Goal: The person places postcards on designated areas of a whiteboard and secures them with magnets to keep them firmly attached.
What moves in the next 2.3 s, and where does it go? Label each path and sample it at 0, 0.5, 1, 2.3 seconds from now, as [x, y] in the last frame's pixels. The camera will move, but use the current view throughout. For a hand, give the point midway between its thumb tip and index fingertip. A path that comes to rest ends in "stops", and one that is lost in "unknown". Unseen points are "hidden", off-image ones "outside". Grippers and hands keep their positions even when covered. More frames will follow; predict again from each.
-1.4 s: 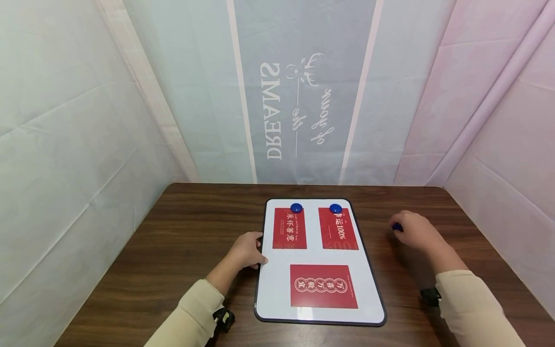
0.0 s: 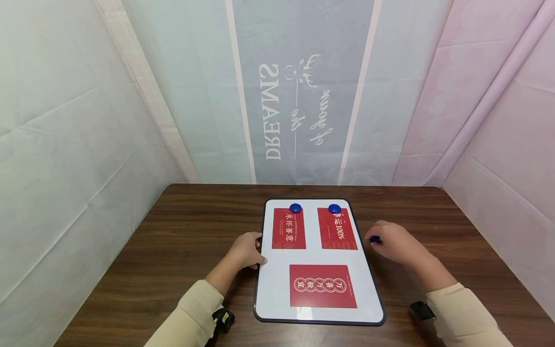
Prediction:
round blue magnet: [375, 239] [363, 242] [348, 246] [318, 266]
right hand: [374, 246] [361, 250] [346, 255] [315, 275]

